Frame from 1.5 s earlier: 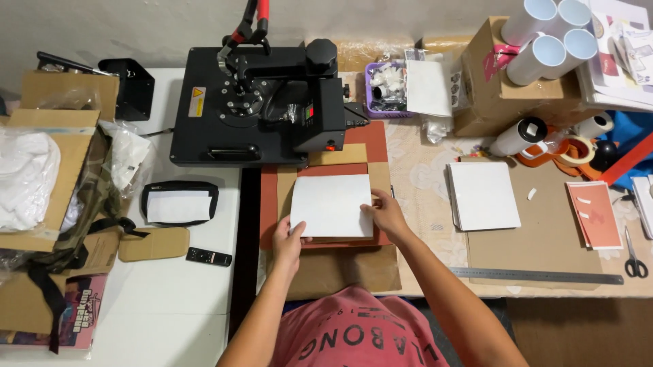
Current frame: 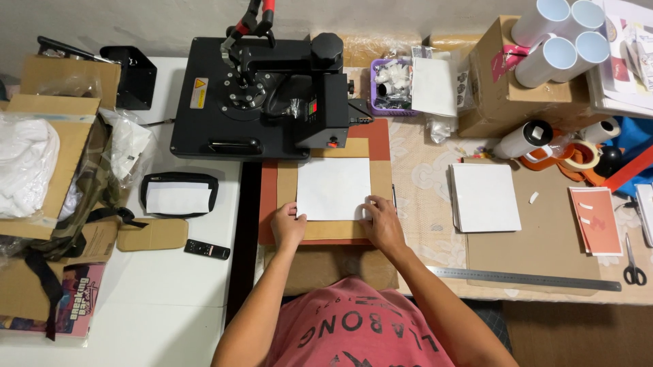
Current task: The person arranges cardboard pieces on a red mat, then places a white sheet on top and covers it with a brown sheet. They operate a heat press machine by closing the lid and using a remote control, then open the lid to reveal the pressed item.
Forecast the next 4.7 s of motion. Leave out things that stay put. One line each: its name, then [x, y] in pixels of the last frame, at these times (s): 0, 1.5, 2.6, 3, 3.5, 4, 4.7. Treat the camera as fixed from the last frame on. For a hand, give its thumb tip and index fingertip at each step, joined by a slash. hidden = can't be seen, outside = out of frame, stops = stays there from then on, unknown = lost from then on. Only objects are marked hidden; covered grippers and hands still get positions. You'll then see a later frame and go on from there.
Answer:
left hand: [305, 218]/[297, 206] [317, 253]/[300, 235] [317, 246]/[304, 232] [317, 250]/[303, 231] [307, 223]/[280, 197] [305, 218]/[283, 197] [302, 215]/[284, 198]
right hand: [363, 221]/[363, 207] [332, 197]/[333, 154] [337, 192]/[336, 162] [334, 203]/[333, 173] [373, 228]/[384, 196] [381, 226]/[383, 203] [377, 222]/[381, 199]

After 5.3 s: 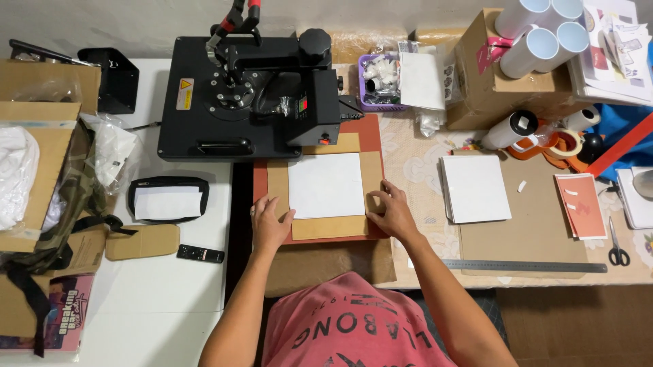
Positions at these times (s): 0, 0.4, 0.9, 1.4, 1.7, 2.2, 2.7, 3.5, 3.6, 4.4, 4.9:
left hand: [294, 212]/[277, 198] [293, 210]/[278, 198] [287, 215]/[272, 202] [297, 237]/[288, 228] [298, 238]/[289, 228] [282, 214]/[267, 200] [285, 213]/[270, 195] [281, 211]/[270, 197] [281, 211]/[269, 196] [289, 224]/[278, 207] [303, 241]/[289, 226]
right hand: [369, 217]/[371, 195] [372, 215]/[371, 198] [372, 217]/[377, 203] [359, 240]/[362, 225] [357, 239]/[361, 225] [360, 174]/[369, 158] [352, 157]/[359, 142] [372, 187]/[380, 173] [370, 202]/[381, 180] [368, 219]/[377, 198] [355, 238]/[366, 226]

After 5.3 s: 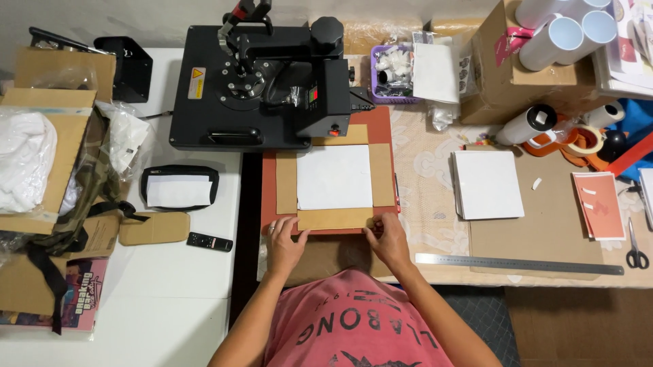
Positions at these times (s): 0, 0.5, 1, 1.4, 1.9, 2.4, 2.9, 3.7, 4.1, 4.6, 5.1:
brown protective sheet: [333, 256] [332, 256] [327, 260] [315, 257] [325, 207] [334, 223] [332, 192] [331, 177] [329, 174] [360, 238] [360, 238]
left hand: [308, 231]/[298, 220] [289, 243]/[275, 242] [269, 262]/[261, 253] [240, 245]/[257, 234] [237, 193]/[236, 186] [264, 211]/[259, 210] [261, 185]/[255, 179] [262, 193]/[253, 184] [261, 189]/[253, 183] [239, 149]/[221, 127] [246, 139]/[238, 135]
right hand: [364, 230]/[375, 220] [384, 258]/[402, 241] [385, 246]/[389, 253] [410, 237]/[401, 227] [428, 186]/[428, 196] [395, 199]/[403, 205] [401, 181]/[403, 179] [399, 207]/[404, 202] [398, 207]/[402, 202] [412, 229]/[416, 223] [421, 278]/[419, 278]

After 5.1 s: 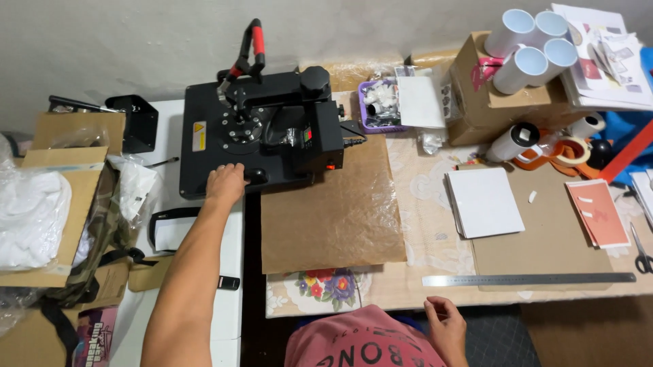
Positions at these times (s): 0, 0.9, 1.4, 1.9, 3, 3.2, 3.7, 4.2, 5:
black heat press: [244, 133] [323, 195] [334, 193] [324, 194] stops
black remote control: [228, 283] [228, 283] [228, 283] [228, 283] [228, 283] [228, 283] [216, 280] [210, 281] [124, 289]
left hand: [247, 179]/[239, 176] [402, 209]/[400, 192] [275, 200]/[251, 192] [270, 201]/[248, 194] [276, 212]/[252, 200] [245, 251]/[229, 253] [228, 272]/[212, 293] [224, 284]/[215, 286] [77, 310]/[132, 287]
right hand: [428, 303]/[426, 303] [390, 224]/[396, 197] [395, 202]/[403, 180] [383, 207]/[393, 181] [371, 143]/[366, 113] [377, 163]/[375, 135] [383, 235]/[390, 211] [375, 309]/[374, 307] [421, 319]/[417, 321]

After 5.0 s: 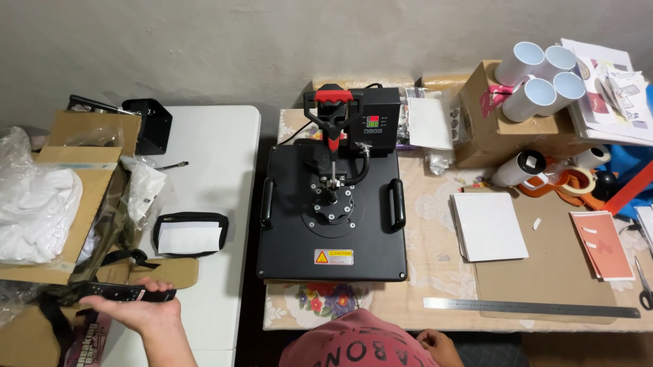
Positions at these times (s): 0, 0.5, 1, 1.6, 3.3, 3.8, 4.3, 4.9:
black remote control: [130, 293] [147, 269] [149, 271] [130, 289] [207, 317] [210, 313] [206, 308] [206, 308]
left hand: [81, 310]/[137, 291] [125, 264]/[132, 261] [115, 266]/[140, 250] [96, 295]/[113, 280] [202, 312]/[203, 318] [207, 311]/[202, 318] [218, 263]/[197, 265] [349, 126]/[334, 99]

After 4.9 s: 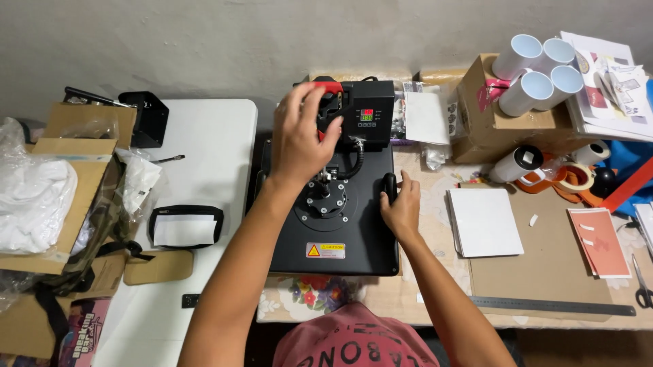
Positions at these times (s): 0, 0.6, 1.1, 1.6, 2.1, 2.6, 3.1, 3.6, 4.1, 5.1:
black heat press: [325, 200] [328, 203] [333, 201] [334, 202] [342, 201] [351, 197] [351, 197] [345, 196] stops
black remote control: [192, 301] [192, 301] [192, 301] [192, 301] [200, 298] [206, 301] [173, 299] outside outside outside
left hand: [338, 118]/[323, 91] [364, 94]/[340, 88] [361, 96]/[340, 86] [359, 103]/[341, 82] [191, 289]/[173, 308] [209, 295]/[196, 320] [175, 292]/[171, 290] outside outside outside

